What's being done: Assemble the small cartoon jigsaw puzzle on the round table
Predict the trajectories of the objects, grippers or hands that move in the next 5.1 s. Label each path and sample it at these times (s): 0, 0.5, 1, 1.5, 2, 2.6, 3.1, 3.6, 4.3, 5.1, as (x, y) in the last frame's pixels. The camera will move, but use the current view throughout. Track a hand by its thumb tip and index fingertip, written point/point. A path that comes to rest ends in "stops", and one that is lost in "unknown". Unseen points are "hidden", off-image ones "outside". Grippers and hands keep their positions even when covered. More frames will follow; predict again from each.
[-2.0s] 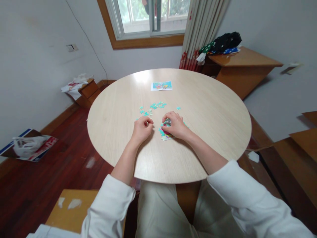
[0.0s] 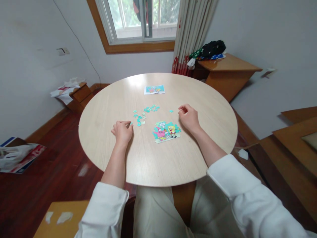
small turquoise jigsaw piece: (128, 124) (130, 123) (135, 120) (143, 123) (142, 123) (131, 117) (120, 117) (119, 121) (122, 116) (124, 116)
left hand: (132, 125)/(132, 124) (131, 124)/(131, 123) (138, 120)/(136, 118) (144, 124)/(143, 122) (142, 124)/(141, 121) (133, 117)/(130, 117) (121, 116)/(118, 117) (117, 117)/(114, 118) (123, 111)/(120, 113) (124, 112)/(122, 111)
right hand: (180, 112)/(177, 110) (174, 115)/(170, 113) (175, 114)/(175, 113) (175, 114)/(175, 112) (175, 114)/(175, 113) (179, 114)/(175, 111) (181, 113)/(175, 109) (180, 114)/(175, 110) (173, 112)/(168, 111) (145, 117)/(138, 119)

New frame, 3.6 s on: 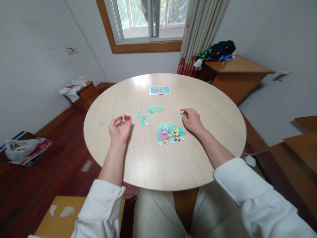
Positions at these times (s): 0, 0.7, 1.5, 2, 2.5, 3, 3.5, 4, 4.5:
small turquoise jigsaw piece: (122, 121) (126, 116) (128, 116) (129, 116) (128, 116) (128, 116) (129, 115) stops
left hand: (121, 117)/(118, 118) (127, 111)/(124, 114) (128, 112)/(126, 111) (128, 112)/(126, 112) (128, 111)/(124, 113) (129, 110)/(125, 112) (127, 111)/(129, 107) (122, 108)/(130, 105) (121, 108)/(129, 105)
right hand: (184, 116)/(179, 111) (177, 114)/(173, 112) (148, 118)/(141, 120) (151, 119)/(146, 122) (154, 118)/(150, 120) (163, 111)/(157, 112) (165, 108)/(159, 108) (165, 105)/(159, 105) (157, 114)/(152, 119)

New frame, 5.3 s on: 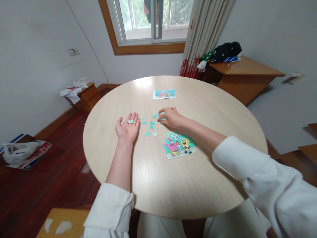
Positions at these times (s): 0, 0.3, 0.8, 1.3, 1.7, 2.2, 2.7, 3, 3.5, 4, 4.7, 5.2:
small turquoise jigsaw piece: (131, 122) (131, 121) (135, 120) (137, 119) (137, 117) (137, 116) (136, 116) (136, 116) (136, 116) (140, 118) (142, 119) (143, 119)
left hand: (123, 116)/(129, 111) (124, 117)/(130, 112) (130, 116)/(136, 111) (139, 121)/(138, 112) (138, 119)/(139, 112) (137, 118)/(136, 114) (137, 119)/(135, 113) (137, 119)/(135, 112) (136, 119)/(134, 112) (141, 119)/(141, 116) (143, 121)/(143, 115) (143, 119)/(144, 117)

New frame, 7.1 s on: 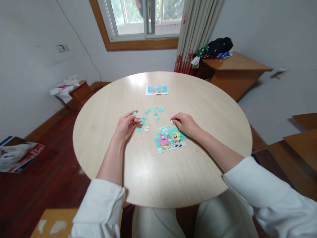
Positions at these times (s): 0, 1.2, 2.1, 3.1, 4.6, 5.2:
small turquoise jigsaw piece: (135, 114) (134, 114) (137, 117) (140, 117) stops
left hand: (136, 116)/(137, 111) (136, 113)/(137, 112) (138, 114)/(138, 114) (139, 117)/(143, 114) stops

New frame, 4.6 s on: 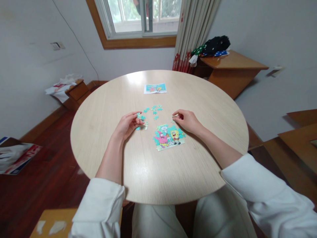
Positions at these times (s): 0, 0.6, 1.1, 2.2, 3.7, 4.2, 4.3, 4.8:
small turquoise jigsaw piece: (139, 116) (138, 116) (138, 116) (136, 116) (126, 115) (133, 112) (135, 113) (135, 115)
left hand: (138, 115)/(142, 113) (139, 114)/(140, 112) (139, 114)/(139, 113) (140, 113)/(138, 115) (127, 107)/(126, 112) (133, 113)/(134, 110) (135, 113)/(136, 111) (136, 112)/(137, 112)

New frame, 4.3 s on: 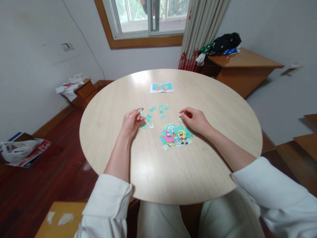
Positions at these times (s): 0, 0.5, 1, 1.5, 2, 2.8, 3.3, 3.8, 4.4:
small turquoise jigsaw piece: (141, 111) (142, 113) (146, 115) (150, 117) (153, 118) (131, 113) stops
pale green jigsaw piece: (181, 114) (183, 113) (187, 115) (184, 117) (183, 117) (179, 113) (168, 103) (166, 106) (167, 106)
left hand: (141, 112)/(143, 109) (143, 110)/(144, 111) (148, 113)/(148, 113) (152, 117)/(151, 116) (154, 120)/(154, 118) (130, 113)/(132, 111) (132, 117)/(134, 117) (132, 117)/(133, 116) (130, 117)/(132, 115)
right hand: (181, 115)/(179, 115) (185, 115)/(181, 113) (185, 118)/(184, 118) (183, 120)/(183, 120) (184, 117)/(183, 118) (181, 114)/(177, 115) (169, 105)/(166, 105) (167, 106)/(165, 106) (167, 106)/(169, 106)

